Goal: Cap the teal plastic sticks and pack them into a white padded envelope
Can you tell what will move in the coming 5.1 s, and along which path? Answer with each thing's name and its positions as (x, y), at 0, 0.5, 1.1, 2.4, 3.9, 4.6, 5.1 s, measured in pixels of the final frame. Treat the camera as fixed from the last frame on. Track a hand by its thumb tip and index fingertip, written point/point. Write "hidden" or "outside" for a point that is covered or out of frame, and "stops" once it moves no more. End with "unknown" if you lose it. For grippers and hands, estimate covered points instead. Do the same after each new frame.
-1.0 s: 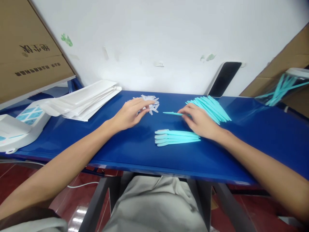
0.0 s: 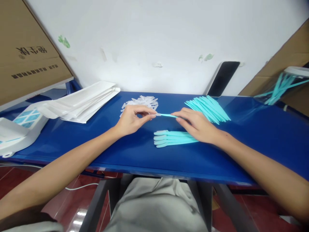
single teal plastic stick: (173, 116) (174, 116) (172, 115) (172, 131) hidden hidden hidden
small translucent cap: (156, 115) (157, 114) (158, 115) (160, 133) hidden hidden hidden
bunch of capped teal sticks: (175, 138) (175, 138) (175, 138) (175, 138) (163, 128) (164, 131) (188, 107)
left hand: (157, 117)/(157, 115) (156, 116)/(157, 114) (158, 118)/(159, 115) (155, 123)/(152, 128) (160, 133)/(159, 128) (158, 136)/(161, 125) (102, 93)/(95, 90)
right hand: (178, 119)/(169, 117) (178, 119)/(169, 116) (179, 118)/(170, 115) (173, 131)/(168, 131) (167, 129)/(166, 128) (169, 134)/(166, 127) (169, 112)/(180, 116)

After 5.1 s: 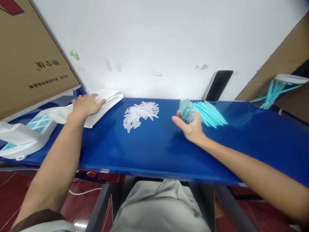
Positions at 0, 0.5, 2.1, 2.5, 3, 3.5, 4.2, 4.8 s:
bunch of capped teal sticks: (187, 112) (190, 110) (183, 108) (172, 129) (169, 138) (163, 141) hidden hidden
white padded envelope: (89, 103) (97, 82) hidden (128, 192) (123, 168) (127, 163) (128, 168) (135, 173)
left hand: (108, 100)/(101, 97) (94, 85)/(93, 87) unknown
right hand: (169, 117)/(180, 120) (174, 107)/(183, 114) (165, 121)/(175, 124) (165, 134)/(175, 136) (173, 136)/(173, 137) (170, 133)/(169, 139) (163, 130)/(161, 135) (174, 141)/(169, 142)

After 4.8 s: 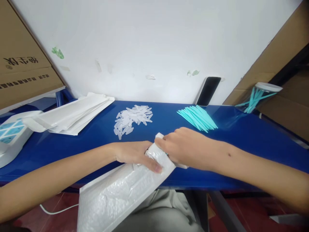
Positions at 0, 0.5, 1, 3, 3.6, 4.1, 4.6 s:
white padded envelope: (127, 189) (139, 165) (157, 104) (235, 119) stops
white padded envelope: (70, 112) (70, 112) (70, 112) (77, 110) (138, 111) (157, 173) (157, 172)
left hand: (164, 175)/(164, 169) (157, 141)/(160, 128) (121, 61)/(160, 78) (93, 107)/(83, 101) (143, 126)/(144, 101) (177, 178)/(180, 151) (121, 108)/(121, 112)
right hand: (169, 148)/(163, 149) (173, 112)/(181, 128) (168, 100)/(189, 118) (230, 110)/(232, 111) (191, 109)/(194, 115) (194, 114)/(195, 117) (190, 120)/(193, 121)

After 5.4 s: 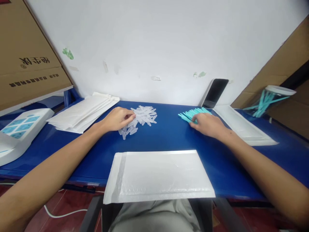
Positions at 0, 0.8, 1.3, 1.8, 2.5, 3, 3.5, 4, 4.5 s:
small bunch of uncapped teal sticks: (194, 119) (176, 134) (177, 135) (176, 137) stops
left hand: (134, 117)/(132, 122) (137, 118)/(133, 124) (144, 125)/(143, 128) (163, 156)/(153, 155) (158, 151)/(164, 140) (159, 148)/(162, 137) (152, 136)/(155, 133) stops
right hand: (191, 123)/(193, 125) (176, 135)/(178, 137) (180, 139)/(180, 139) (175, 139)/(172, 138) (172, 142)/(168, 143) (177, 137)/(173, 134) (192, 123)/(194, 125) (192, 123)/(194, 124) (191, 122)/(190, 121)

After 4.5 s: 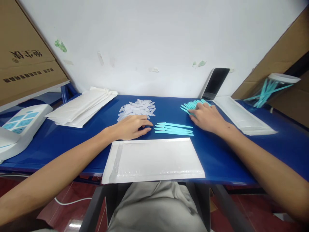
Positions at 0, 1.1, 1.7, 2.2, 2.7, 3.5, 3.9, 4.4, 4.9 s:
few uncapped teal sticks: (192, 113) (172, 120) stops
small bunch of uncapped teal sticks: hidden hidden hidden hidden hidden hidden hidden (195, 110) (184, 113)
left hand: (150, 129)/(153, 127) (151, 129)/(156, 126) (152, 132)/(159, 127) (153, 134)/(161, 129) (152, 137)/(161, 132) (153, 138)/(162, 132) (153, 138)/(161, 132) (153, 134)/(160, 124) (153, 134)/(160, 125)
right hand: (190, 114)/(189, 113) (173, 122)/(167, 122) (173, 125)/(167, 123) (174, 127)/(167, 126) (173, 131)/(168, 131) (172, 132)/(166, 129) (171, 134)/(164, 129) (187, 116)/(186, 117) (182, 119)/(177, 117)

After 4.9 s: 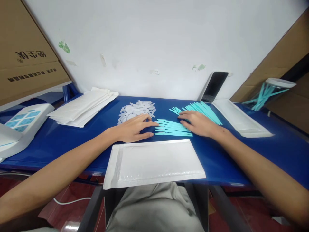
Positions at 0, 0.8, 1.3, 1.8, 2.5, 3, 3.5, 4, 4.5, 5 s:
white padded envelope: (154, 163) (154, 163) (154, 163) (154, 163) (154, 163) (154, 163) (154, 163) (153, 164) (155, 154) (155, 154)
small bunch of uncapped teal sticks: (184, 115) (178, 117) (178, 118) (177, 117) (176, 118) (175, 118) stops
left hand: (153, 134)/(160, 126) (153, 135)/(160, 126) (153, 135)/(160, 126) (154, 135)/(160, 126) (153, 134)/(159, 126) (153, 135)/(160, 126) (153, 135)/(160, 128) (153, 149)/(154, 135) (154, 138)/(154, 131) (154, 137)/(159, 127)
right hand: (181, 121)/(177, 118) (181, 119)/(173, 119) (183, 116)/(177, 114) (178, 121)/(174, 120) (176, 123)/(171, 121) (172, 127)/(167, 122) (174, 127)/(167, 125) (170, 135)/(166, 132) (170, 132)/(165, 130) (171, 132)/(165, 129)

